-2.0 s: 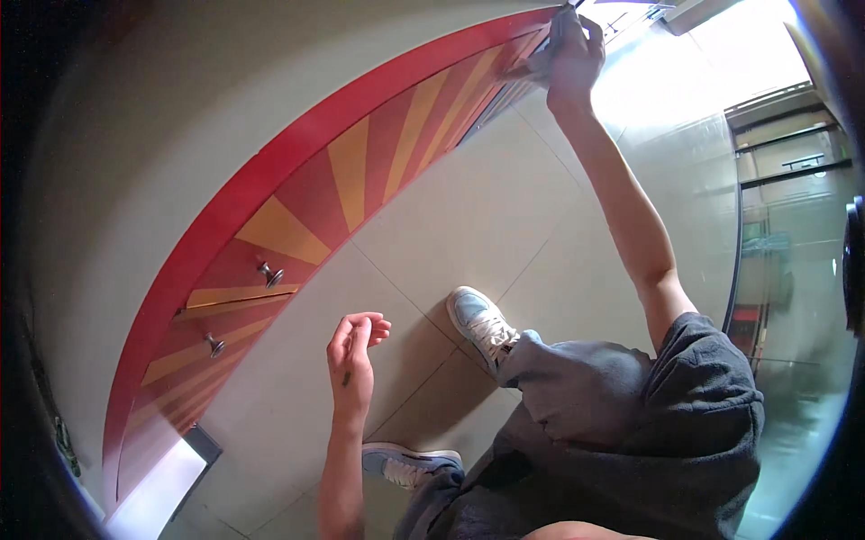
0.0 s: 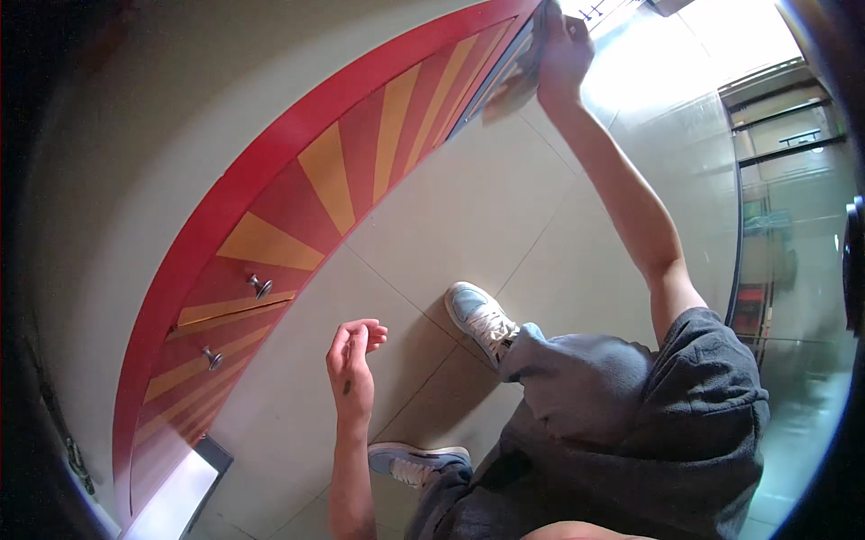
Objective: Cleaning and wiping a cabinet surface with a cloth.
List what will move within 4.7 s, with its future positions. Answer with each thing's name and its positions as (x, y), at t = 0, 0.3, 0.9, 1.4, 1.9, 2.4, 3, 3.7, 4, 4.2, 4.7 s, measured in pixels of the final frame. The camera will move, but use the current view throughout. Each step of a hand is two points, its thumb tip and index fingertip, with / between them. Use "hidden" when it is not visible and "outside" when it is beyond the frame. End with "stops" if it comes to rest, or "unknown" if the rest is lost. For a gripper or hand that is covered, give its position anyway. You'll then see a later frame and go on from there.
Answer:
gray cleaning cloth: (523, 73) (501, 124) (476, 182) (397, 327) (361, 364) (333, 366) (315, 321) (311, 280) (385, 328) (375, 317) (302, 280)
red and orange striped cabinet door: (354, 169) (354, 169) (354, 169) (354, 169) (354, 169) (354, 169) (354, 169) (357, 166) (399, 230) (390, 234) (335, 179)
left hand: (360, 328)/(378, 326) (362, 327)/(379, 324) (360, 332)/(378, 330) (391, 330)/(389, 317) (338, 376)/(337, 374) (350, 377)/(339, 341) (325, 335)/(326, 329) (316, 290)/(329, 277) (396, 319)/(407, 315) (387, 317)/(401, 314) (304, 282)/(329, 284)
right hand: (548, 7)/(543, 18) (517, 61)/(512, 77) (481, 121)/(481, 134) (404, 330)/(395, 317) (400, 363)/(382, 346) (363, 342)/(355, 331) (334, 260)/(324, 251) (339, 260)/(334, 254) (403, 302)/(397, 302) (397, 293)/(395, 294) (331, 252)/(324, 243)

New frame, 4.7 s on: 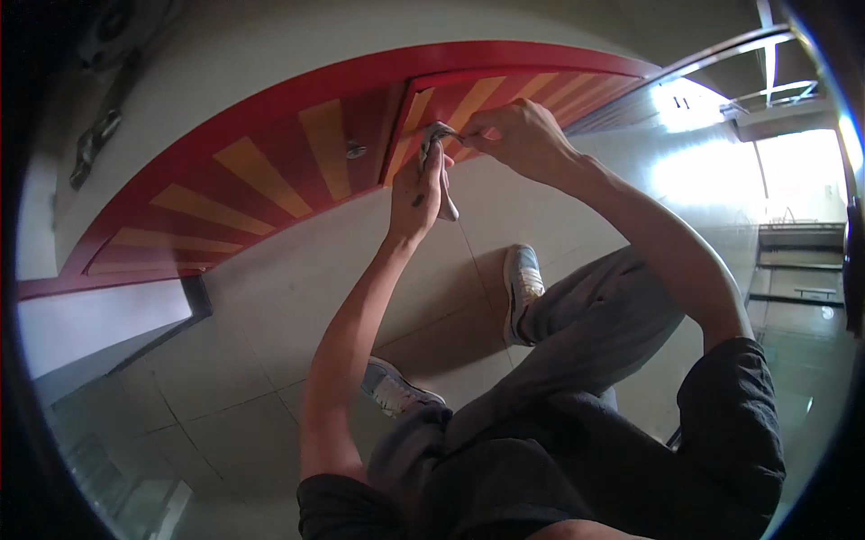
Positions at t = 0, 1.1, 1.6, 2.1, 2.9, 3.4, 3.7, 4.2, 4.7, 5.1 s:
gray cleaning cloth: (437, 151) (212, 24) (254, 11) (229, 29) (390, 5) (337, 6) (321, 20) (315, 26) (322, 35) (325, 29)
left hand: (442, 151)/(450, 168) (157, 38)/(179, 4) outside (240, 32)/(201, 24) (316, 21)/outside (251, 25)/(241, 15) (238, 38)/(247, 2) (264, 54)/(276, 14) (262, 25)/outside (318, 38)/(294, 12)
right hand: (476, 141)/(471, 134) (513, 103)/(504, 76) (508, 118)/(498, 107) (443, 96)/(423, 86) (463, 14)/outside outside outside (440, 5)/outside (378, 100)/(356, 32) (410, 81)/(380, 18)

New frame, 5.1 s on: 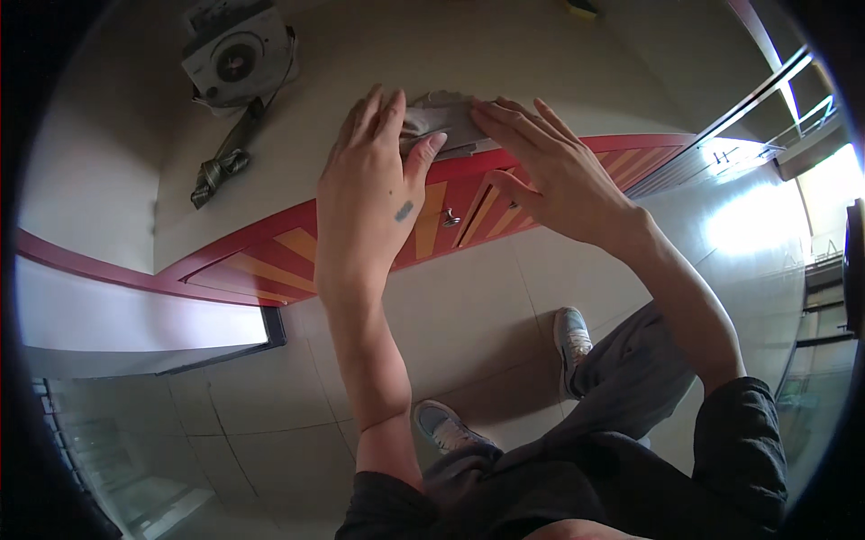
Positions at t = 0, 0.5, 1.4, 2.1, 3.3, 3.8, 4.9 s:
gray cleaning cloth: (441, 124) (467, 120) (458, 109) (480, 111) (477, 111) (459, 113) (439, 119)
left hand: (440, 136)/(415, 105) (451, 155)/(433, 107) (445, 127)/(453, 88) (474, 118)/(472, 87) (471, 126)/(472, 104) (436, 118)/(434, 80) (362, 116)/(370, 94)
right hand: (504, 173)/(482, 119) (485, 142)/(470, 85) (495, 118)/(491, 100) (504, 109)/(503, 100) (512, 110)/(507, 99) (514, 114)/(493, 105) (453, 178)/(424, 131)

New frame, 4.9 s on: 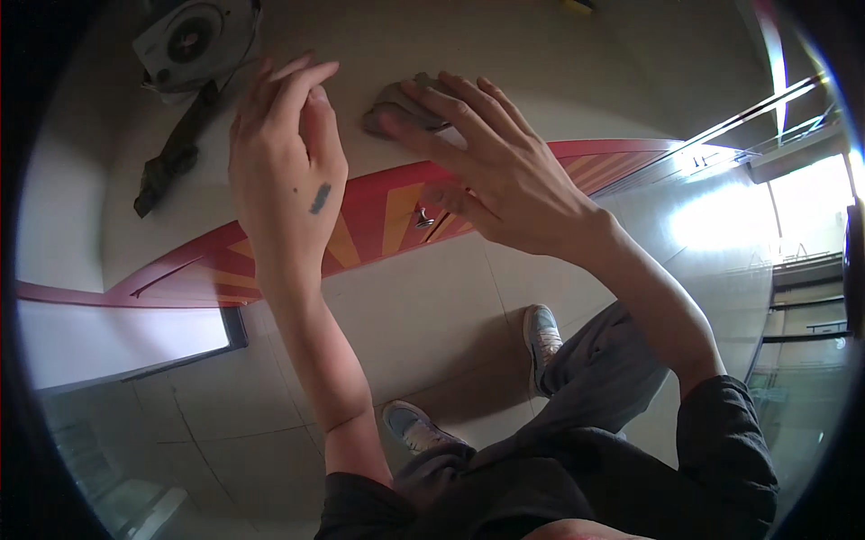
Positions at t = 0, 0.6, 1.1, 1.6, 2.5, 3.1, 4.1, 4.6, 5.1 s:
gray cleaning cloth: (409, 111) (416, 110) (601, 80) (543, 79) (634, 94) (493, 99) (685, 162) (529, 260) (617, 174)
left hand: (319, 106)/(330, 79) (323, 100)/(325, 83) (334, 114)/(324, 102) (329, 123)/(317, 108) (338, 108)/(327, 100) (339, 110)/(324, 98) (339, 118)/(325, 89) (331, 126)/(322, 98) (330, 119)/(321, 94)
right hand: (422, 179)/(391, 125) (409, 194)/(380, 141) (584, 75)/(583, 61) (533, 102)/(526, 76) (624, 103)/(619, 77) (481, 145)/(454, 110) (695, 151)/(684, 154) (522, 260)/(506, 247) (639, 163)/(622, 157)

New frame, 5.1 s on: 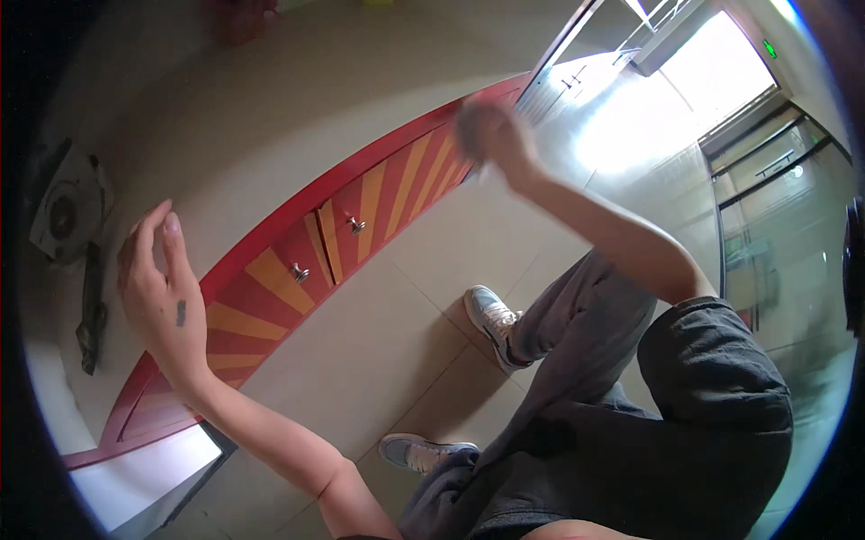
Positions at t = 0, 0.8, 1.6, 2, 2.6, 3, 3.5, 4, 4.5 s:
gray cleaning cloth: (472, 135) (520, 97) (500, 115) (411, 256) (305, 136) (319, 129) (329, 126) (310, 103) (285, 138)
right hand: (489, 113)/(469, 117) (529, 88)/(520, 91) (494, 99)/(488, 99) (414, 249)/(382, 239) (341, 187)/(309, 140) (368, 126)/(329, 69) (387, 132)/(360, 106) (344, 104)/(330, 76) (369, 104)/(345, 81)

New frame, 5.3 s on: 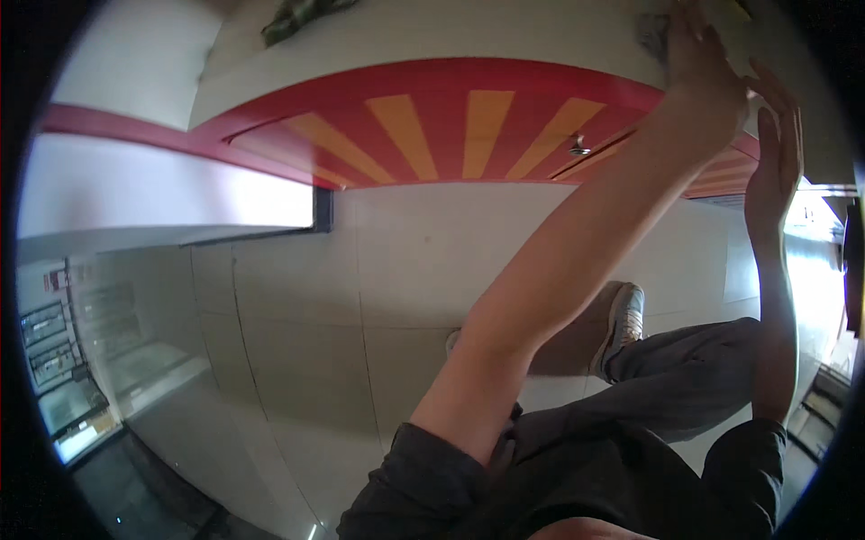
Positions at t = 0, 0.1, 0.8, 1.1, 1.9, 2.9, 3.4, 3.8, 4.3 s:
gray cleaning cloth: (660, 36) (663, 34) hidden hidden (587, 12) (739, 75) outside outside outside
left hand: (707, 52)/(671, 14) (700, 53)/(671, 23) (691, 7)/(677, 6) (648, 28)/(666, 33) (662, 28)/outside (770, 102)/(738, 61) outside outside outside
right hand: (768, 113)/(751, 76) (752, 102)/(725, 69) (710, 82)/(683, 52) (577, 46)/(584, 52) (552, 258)/(546, 232) (753, 136)/(731, 130) (713, 112)/(709, 91) (690, 108)/(690, 94) (693, 99)/(695, 89)

